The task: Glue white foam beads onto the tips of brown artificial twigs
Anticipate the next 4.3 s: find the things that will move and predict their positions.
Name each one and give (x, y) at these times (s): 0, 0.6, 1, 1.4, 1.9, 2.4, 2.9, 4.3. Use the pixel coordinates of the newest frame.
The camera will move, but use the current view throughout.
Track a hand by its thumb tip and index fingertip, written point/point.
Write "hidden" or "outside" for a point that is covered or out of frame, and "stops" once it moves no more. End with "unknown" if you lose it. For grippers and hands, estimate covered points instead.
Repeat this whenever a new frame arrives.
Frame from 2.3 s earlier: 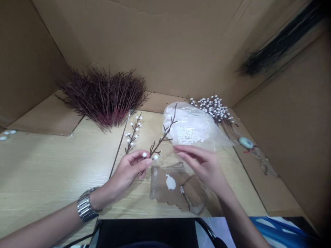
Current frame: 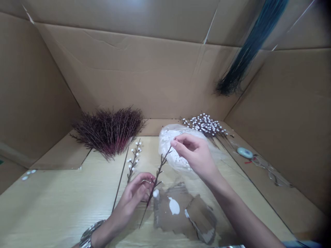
brown artificial twig with two white beads: (160, 169) (159, 166) (159, 164) (156, 163) (157, 161) (159, 166) stops
white foam bead: hidden hidden hidden hidden (164, 171) (157, 181) (156, 182) (155, 183)
right hand: (171, 141)/(174, 149) (171, 141)/(175, 148) (172, 142)/(174, 149) (169, 145)/(171, 151) (165, 171)/(163, 168) (157, 182)/(154, 180) (157, 185)/(154, 181) (155, 186)/(153, 182)

